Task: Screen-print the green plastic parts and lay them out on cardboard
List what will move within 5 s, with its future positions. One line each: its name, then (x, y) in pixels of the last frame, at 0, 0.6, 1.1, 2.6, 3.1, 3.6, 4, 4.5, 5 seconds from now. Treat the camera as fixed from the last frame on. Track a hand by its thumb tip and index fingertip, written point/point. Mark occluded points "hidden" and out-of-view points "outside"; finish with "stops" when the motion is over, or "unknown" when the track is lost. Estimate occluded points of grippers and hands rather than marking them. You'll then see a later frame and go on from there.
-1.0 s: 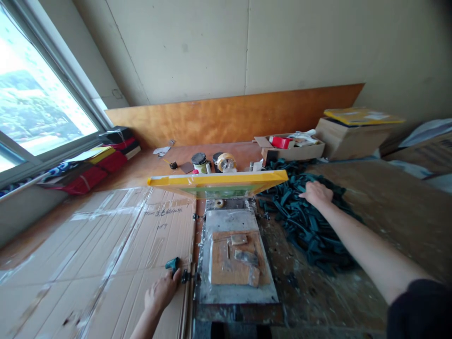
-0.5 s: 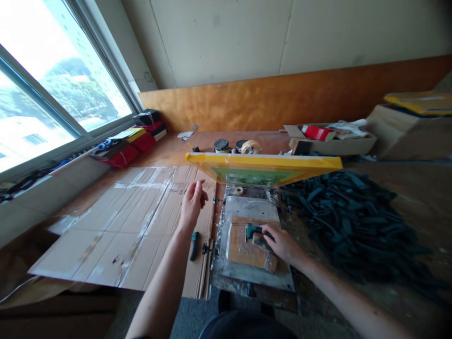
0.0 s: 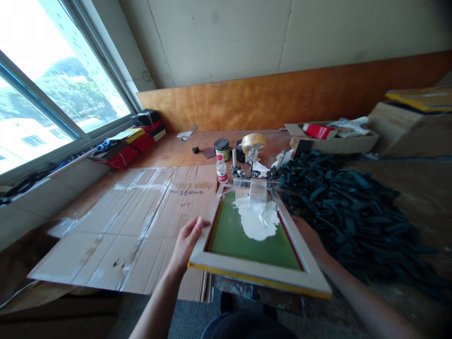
screen-printing frame with green mesh and yellow tape: (253, 231) (249, 235) (249, 237) (256, 171) (256, 171) (250, 236) (248, 236) (248, 237) (257, 199)
small squeegee: (258, 191) (259, 243) (246, 211) hidden hidden (258, 199) (257, 237) (261, 240) (251, 203)
left hand: (203, 220)/(209, 222) (213, 244)/(212, 235) (214, 242)/(211, 232) unknown

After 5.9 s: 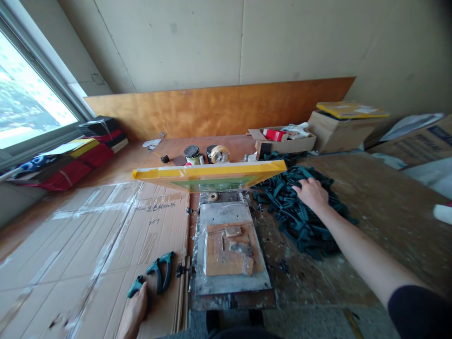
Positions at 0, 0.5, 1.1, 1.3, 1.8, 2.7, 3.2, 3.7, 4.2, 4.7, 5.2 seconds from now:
screen-printing frame with green mesh and yellow tape: (214, 177) (214, 177) (219, 239) (221, 245) (221, 246) (216, 210) (215, 179) (215, 179) (215, 179) (222, 239) (223, 244)
small squeegee: (201, 216) (201, 216) (201, 216) (201, 216) (214, 260) (217, 183) (217, 183) (217, 183) (217, 183) (217, 183) (220, 250)
green plastic handle part: hidden (262, 204) hidden hidden hidden (232, 240) (204, 263) (186, 271) (160, 282) (125, 297) (125, 297)
left hand: (152, 277)/(152, 297) (156, 239)/(160, 247) (163, 245)/(176, 241) (183, 263)/(180, 249) (185, 264)/(185, 253) (149, 206)/(168, 201) (211, 260)/(219, 266) unknown
right hand: (296, 187)/(298, 185) (263, 206)/(262, 199) (250, 232)/(248, 234) (246, 213)/(244, 202) (239, 248)/(238, 254) (246, 207)/(251, 211) (217, 264)/(217, 266) (306, 200)/(298, 200) (233, 248)/(226, 243) unknown

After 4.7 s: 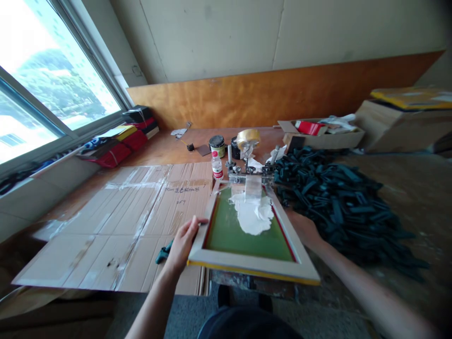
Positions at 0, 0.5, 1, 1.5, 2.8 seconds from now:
screen-printing frame with green mesh and yellow tape: (249, 224) (245, 231) (245, 231) (255, 175) (258, 165)
small squeegee: (254, 186) (252, 232) (254, 224) (252, 161) (252, 161)
green plastic handle part: hidden hidden hidden (255, 228) (159, 264)
left hand: (198, 218)/(206, 217) (211, 239)/(208, 230) (211, 238)/(208, 230) (189, 171)/(204, 174) (167, 257)/(167, 271)

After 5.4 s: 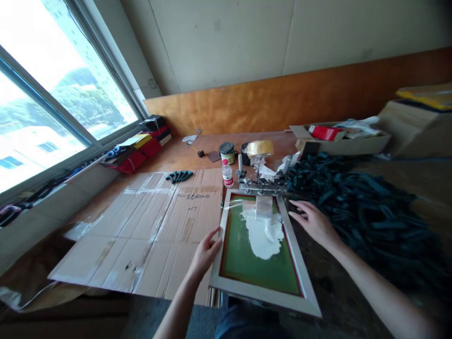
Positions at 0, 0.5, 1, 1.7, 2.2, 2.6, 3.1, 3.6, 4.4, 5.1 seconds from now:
screen-printing frame with green mesh and yellow tape: (260, 245) (258, 244) (258, 243) (261, 232) (265, 179) (265, 179) (265, 179) (261, 242) (258, 244) (267, 181)
small squeegee: (264, 205) (269, 224) (268, 240) (260, 198) (260, 198) (260, 198) (260, 198) (260, 198) (260, 242) hidden
green plastic handle part: hidden hidden hidden hidden (260, 232) (204, 239) (205, 246) stops
green plastic handle part: hidden hidden hidden hidden hidden hidden (277, 236) hidden hidden (267, 239)
left hand: (222, 239)/(220, 230) (224, 243)/(223, 236) (224, 243)/(223, 236) (210, 217)/(220, 219) (240, 227)/(248, 234) (211, 244)/(208, 248) (211, 195)/(216, 196) (217, 234)/(221, 230) (224, 245)/(221, 235) (207, 185)/(217, 183)
right hand: (293, 213)/(291, 203) (270, 222)/(270, 221) (273, 245)/(271, 249) (283, 191)/(282, 183) (265, 241)/(267, 245) (326, 227)/(327, 223) (282, 236)/(278, 234) (296, 223)/(289, 221) (272, 245)/(265, 247) (280, 231)/(286, 232)

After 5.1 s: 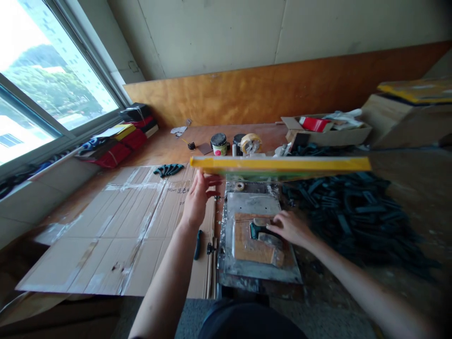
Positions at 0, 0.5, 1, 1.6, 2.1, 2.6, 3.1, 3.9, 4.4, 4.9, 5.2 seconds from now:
screen-printing frame with green mesh and yellow tape: (267, 169) (266, 167) (266, 167) (257, 228) (252, 231) (252, 232) (266, 199) (259, 166) (259, 166) (257, 226) (251, 231)
small squeegee: hidden hidden hidden (258, 186) (257, 228) (267, 235) (258, 171) (258, 171) (258, 171) (258, 171) (255, 204)
green plastic handle part: (261, 229) (218, 243) (188, 243) stops
green plastic handle part: hidden hidden (294, 223) hidden hidden hidden (261, 232) (177, 252) (181, 253) stops
left hand: (200, 175)/(211, 174) (218, 238)/(223, 248) (196, 239)/(194, 243) (206, 216)/(214, 214) (217, 237)/(216, 229) (218, 237)/(216, 228) (198, 188)/(212, 188) (183, 246)/(186, 256) (195, 211)/(198, 216) (205, 215)/(213, 215) (217, 240)/(214, 229)
right hand: (274, 220)/(279, 221) (269, 237)/(270, 242) (295, 229)/(294, 226) (288, 209)/(281, 203) (264, 228)/(262, 232) (264, 235)/(258, 232) unknown

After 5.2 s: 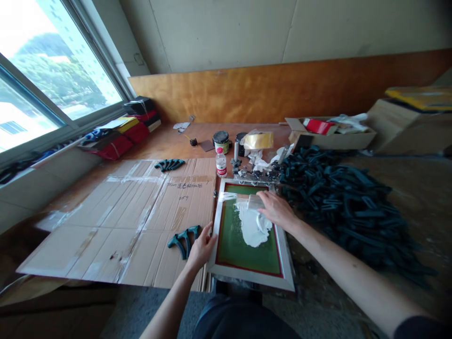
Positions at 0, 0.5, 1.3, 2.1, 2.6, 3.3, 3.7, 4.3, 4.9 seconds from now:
screen-printing frame with green mesh and yellow tape: (249, 229) (248, 229) (268, 165) (263, 163) (263, 163) (249, 229) (249, 229) (251, 232) (268, 165)
small squeegee: (256, 202) (257, 225) hidden hidden hidden (260, 199) (264, 237) (259, 195) hidden
green plastic handle part: hidden hidden (260, 227) (216, 240) (174, 252) stops
green plastic handle part: hidden hidden hidden hidden (273, 230) hidden hidden hidden (253, 222)
left hand: (215, 235)/(212, 225) (215, 235)/(213, 226) (198, 167)/(211, 165) unknown
right hand: (261, 208)/(259, 199) (267, 230)/(261, 233) (271, 224)/(276, 225) (356, 258)/(343, 252) (290, 237)/(273, 223) (265, 204)/(264, 191) (269, 237)/(266, 242) (259, 201)/(253, 184) (257, 228)/(260, 232)

